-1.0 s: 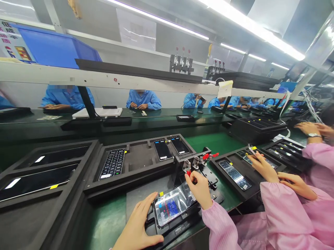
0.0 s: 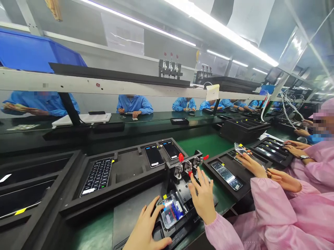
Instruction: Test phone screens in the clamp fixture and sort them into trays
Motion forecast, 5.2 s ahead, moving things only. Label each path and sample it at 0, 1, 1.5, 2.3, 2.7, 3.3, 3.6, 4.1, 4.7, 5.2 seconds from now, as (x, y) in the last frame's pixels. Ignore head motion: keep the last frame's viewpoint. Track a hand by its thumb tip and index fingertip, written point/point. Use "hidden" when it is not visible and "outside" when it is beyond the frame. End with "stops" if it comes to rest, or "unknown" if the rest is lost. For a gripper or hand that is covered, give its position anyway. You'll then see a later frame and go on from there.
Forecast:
smartphone with yellow sticker: (173, 209) (169, 207) (170, 209) (171, 211) (174, 210) (184, 203) stops
black sliding fixture plate: (181, 223) hidden hidden (181, 223) (182, 223) (196, 210) (192, 214) stops
red-handled toggle clamp: (191, 174) hidden hidden (190, 174) (191, 174) (196, 160) stops
red-handled toggle clamp: (206, 158) (206, 158) (206, 158) (206, 158) (206, 158) (205, 157) (200, 168) stops
left hand: (167, 240)/(165, 206) (163, 217)/(164, 200) unknown

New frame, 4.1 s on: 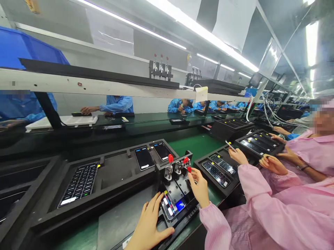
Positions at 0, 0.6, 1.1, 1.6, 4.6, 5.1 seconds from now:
smartphone with yellow sticker: (175, 206) (175, 205) (175, 205) (175, 205) (114, 249) (118, 171)
black sliding fixture plate: (184, 216) (184, 215) (183, 215) (183, 214) outside outside
red-handled toggle clamp: (189, 169) (189, 169) (189, 169) (189, 169) (196, 158) (196, 158)
right hand: (190, 174)/(191, 169) (190, 172)/(188, 173) (189, 172)/(188, 176) (189, 172)/(189, 177) outside/(96, 227) (102, 165)/(121, 148)

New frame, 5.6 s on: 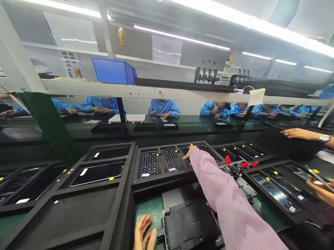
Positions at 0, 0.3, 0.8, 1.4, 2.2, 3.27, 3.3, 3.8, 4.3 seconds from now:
smartphone with yellow sticker: (186, 151) (188, 152) (185, 221) (189, 224) (201, 217) (218, 209) stops
left hand: (153, 228)/(146, 216) (154, 229)/(147, 217) (155, 217)/(153, 208) (174, 207)/(175, 202) (192, 218)/(188, 197) (202, 205)/(197, 198) (202, 206)/(197, 197) (203, 208)/(193, 196) (195, 209)/(186, 198)
right hand: (185, 150)/(192, 146) (185, 153)/(194, 144) (200, 232)/(178, 194) (204, 238)/(181, 199) (207, 214)/(209, 217) (222, 241)/(216, 235) (223, 241)/(217, 234) (252, 225)/(251, 229) (257, 220)/(253, 218)

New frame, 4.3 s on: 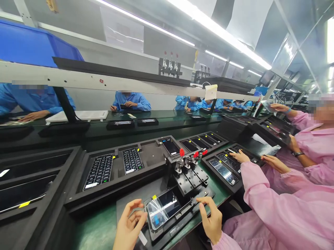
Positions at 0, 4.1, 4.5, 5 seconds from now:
smartphone with yellow sticker: (163, 209) (170, 204) stops
red-handled toggle clamp: (182, 153) (182, 153) (181, 174) (181, 173)
left hand: (146, 213)/(139, 203) (149, 201)/(150, 191) (154, 219)/(149, 193) (155, 241)/(151, 198)
right hand: (202, 205)/(200, 203) (248, 151)/(245, 159) (179, 181)/(185, 182) (179, 176)/(186, 179)

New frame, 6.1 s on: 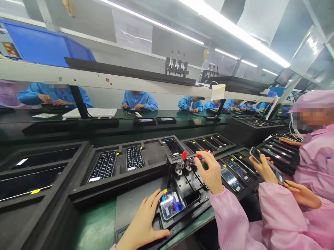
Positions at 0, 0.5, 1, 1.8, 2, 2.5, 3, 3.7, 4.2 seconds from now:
smartphone with yellow sticker: (174, 202) (173, 204) (172, 203) (172, 204) (172, 204) (172, 204) (173, 204) (182, 201) (183, 199)
black sliding fixture plate: (182, 215) (181, 215) (180, 215) (180, 216) (180, 216) (181, 216) (181, 216) (192, 209) (192, 208)
red-handled toggle clamp: (198, 157) (192, 171) (192, 171) (192, 171) (193, 172) (192, 171) (192, 171) (199, 160) (199, 160)
red-handled toggle clamp: (207, 152) (207, 152) (207, 152) (207, 152) (207, 152) (207, 152) (207, 152) (207, 154) (200, 167)
right hand: (199, 160)/(197, 155) (194, 178)/(192, 172) (190, 172)/(192, 176) (188, 172)/(193, 178) (188, 173)/(193, 179) (188, 173)/(193, 178) (188, 172)/(193, 178) (207, 154)/(205, 149) (202, 177)/(200, 168)

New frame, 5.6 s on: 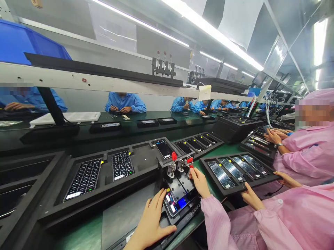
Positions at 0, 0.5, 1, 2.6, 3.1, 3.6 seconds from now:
smartphone with yellow sticker: (177, 202) (177, 202) hidden (118, 246) (122, 245) (122, 247)
black sliding fixture plate: (186, 210) (186, 211) hidden outside stops
red-handled toggle clamp: (192, 167) (191, 166) (192, 167) (198, 157) stops
right hand: (192, 169)/(191, 176) (192, 169)/(190, 176) (191, 169)/(190, 175) (136, 240)/(135, 211) (150, 220)/(134, 206) (150, 220)/(136, 204)

